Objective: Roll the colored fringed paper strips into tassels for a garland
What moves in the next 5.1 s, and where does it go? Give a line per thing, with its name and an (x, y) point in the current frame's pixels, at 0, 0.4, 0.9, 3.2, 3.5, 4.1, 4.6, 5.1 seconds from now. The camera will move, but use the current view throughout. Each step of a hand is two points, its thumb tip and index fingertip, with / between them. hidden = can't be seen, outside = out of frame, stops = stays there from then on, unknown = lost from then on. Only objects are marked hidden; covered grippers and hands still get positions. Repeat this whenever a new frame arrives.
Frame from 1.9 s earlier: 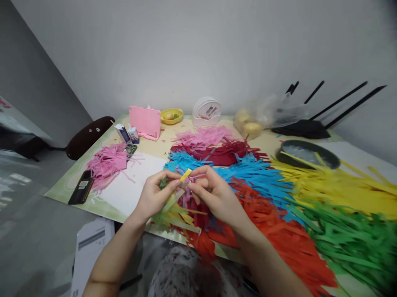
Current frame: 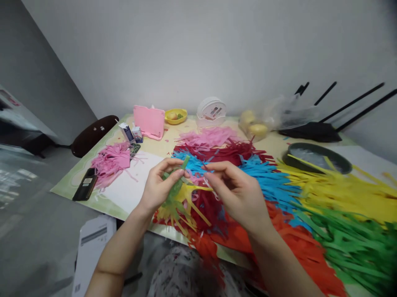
multicolored paper tassel garland on white string: (191, 206) (192, 206) (193, 209) (171, 193) (168, 190) (173, 198) (181, 183) (190, 224)
left hand: (186, 170)/(186, 164) (188, 172)/(187, 168) (193, 180)/(195, 178) (133, 144)/(128, 148) (144, 141)/(145, 148) (138, 146)/(143, 155) (103, 126)/(111, 142) (101, 115)/(96, 157)
right hand: (205, 174)/(201, 173) (197, 179)/(194, 181) (197, 177)/(194, 165) outside (329, 207)/(333, 211) (204, 210)/(207, 217) (346, 139)/(358, 152) unknown

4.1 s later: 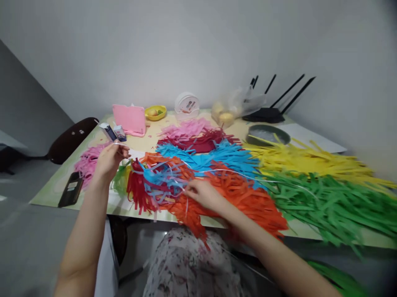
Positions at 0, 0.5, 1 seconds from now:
multicolored paper tassel garland on white string: (158, 183) (159, 162) (165, 186)
left hand: (120, 141)/(126, 148) (82, 122)/(92, 136) (79, 106)/(80, 141)
right hand: (186, 190)/(190, 195) (255, 110)/(265, 118) unknown

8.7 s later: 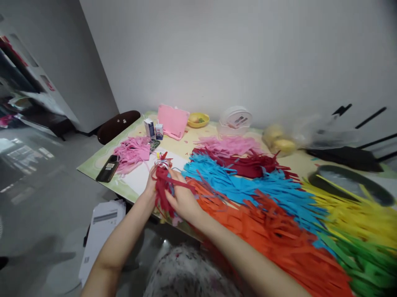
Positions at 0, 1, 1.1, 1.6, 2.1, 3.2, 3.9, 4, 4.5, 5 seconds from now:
multicolored paper tassel garland on white string: (166, 186) (175, 181) (175, 181) (177, 171) stops
white cardboard envelope: (101, 235) (107, 243) (107, 244) (108, 243) (141, 260) (220, 252) (220, 243) (219, 243) (219, 241) (218, 217)
left hand: (166, 162)/(168, 164) (96, 236)/(88, 233) (100, 244)/(86, 243) (89, 248)/(83, 248) (148, 237)/(150, 239) (210, 219)/(196, 221) (208, 209)/(202, 203) (203, 204)/(200, 207) (193, 200)/(186, 213) (194, 199)/(194, 208)
right hand: (167, 189)/(159, 172) (175, 172)/(179, 164) (172, 170)/(180, 162) (170, 178)/(176, 159) (152, 246)/(147, 228) (225, 243)/(221, 239) (234, 228)/(236, 238) (237, 227)/(235, 235) (258, 213)/(256, 232) (252, 218)/(249, 236)

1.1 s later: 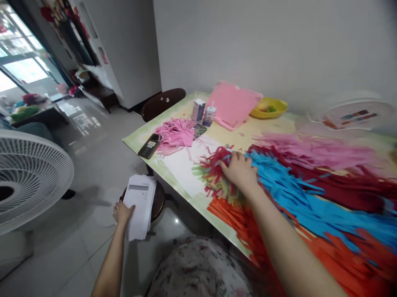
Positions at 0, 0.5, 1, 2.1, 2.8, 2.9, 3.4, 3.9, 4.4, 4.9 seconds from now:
multicolored paper tassel garland on white string: (222, 173) (229, 163) stops
white cardboard envelope: (139, 206) (140, 205) (180, 240) (284, 280) (279, 265) (276, 264) (278, 263) (278, 234) (268, 256) (276, 279)
left hand: (134, 204)/(124, 199) (126, 204)/(122, 202) (195, 227)/(196, 228) (312, 250)/(276, 239) (289, 228)/(270, 213) (279, 217)/(265, 216) (257, 205)/(241, 216) (256, 204)/(250, 214) (248, 234)/(250, 232) (275, 217)/(247, 202)
right hand: (221, 160)/(233, 153) (235, 172)/(250, 151) (197, 236)/(190, 215) (307, 279)/(290, 265) (323, 264)/(316, 273) (329, 266)/(314, 269) outside/(378, 292) (369, 267)/(346, 283) (363, 261)/(395, 249) (383, 278)/(370, 276)

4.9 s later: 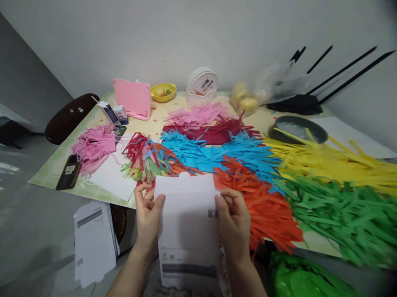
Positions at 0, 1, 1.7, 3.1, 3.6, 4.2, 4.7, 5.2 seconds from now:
white cardboard envelope: (189, 235) (190, 237) (175, 242) (177, 235) (165, 232) (148, 227) (160, 237) (150, 213)
left hand: (164, 194)/(151, 191) (166, 196)/(164, 194) (161, 197)/(169, 196) (167, 186)/(170, 186) (85, 178)/(89, 178) (117, 179)/(119, 174) (151, 181)/(152, 192) (156, 183)/(152, 181)
right hand: (219, 195)/(219, 196) (214, 200)/(210, 194) (186, 199)/(181, 206) (184, 186)/(180, 188) (171, 192)/(172, 195) (165, 188)/(165, 191) (190, 199)/(186, 203) (177, 196)/(176, 180)

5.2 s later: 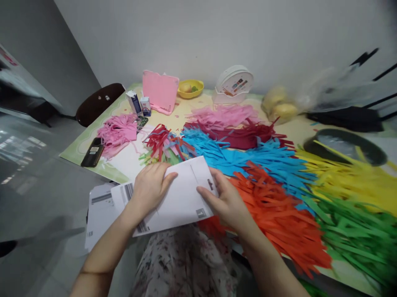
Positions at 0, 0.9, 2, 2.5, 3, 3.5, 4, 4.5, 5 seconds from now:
white cardboard envelope: (166, 198) (166, 200) (161, 201) (135, 226) (123, 216) (130, 203) (129, 205) (127, 207) (125, 211)
left hand: (176, 171)/(172, 169) (172, 173)/(166, 181) (162, 175)/(160, 181) (134, 208)/(139, 213) (126, 197)/(128, 205) (132, 193)/(135, 196) (132, 192)/(136, 196) (132, 191)/(135, 196) (129, 196)/(131, 202)
right hand: (196, 187)/(196, 172) (197, 193)/(194, 175) (191, 191)/(187, 192) (146, 216)/(153, 227) (146, 193)/(141, 186) (154, 196)/(144, 191) (147, 186)/(140, 185) (148, 187)/(142, 187) (149, 182)/(152, 177)

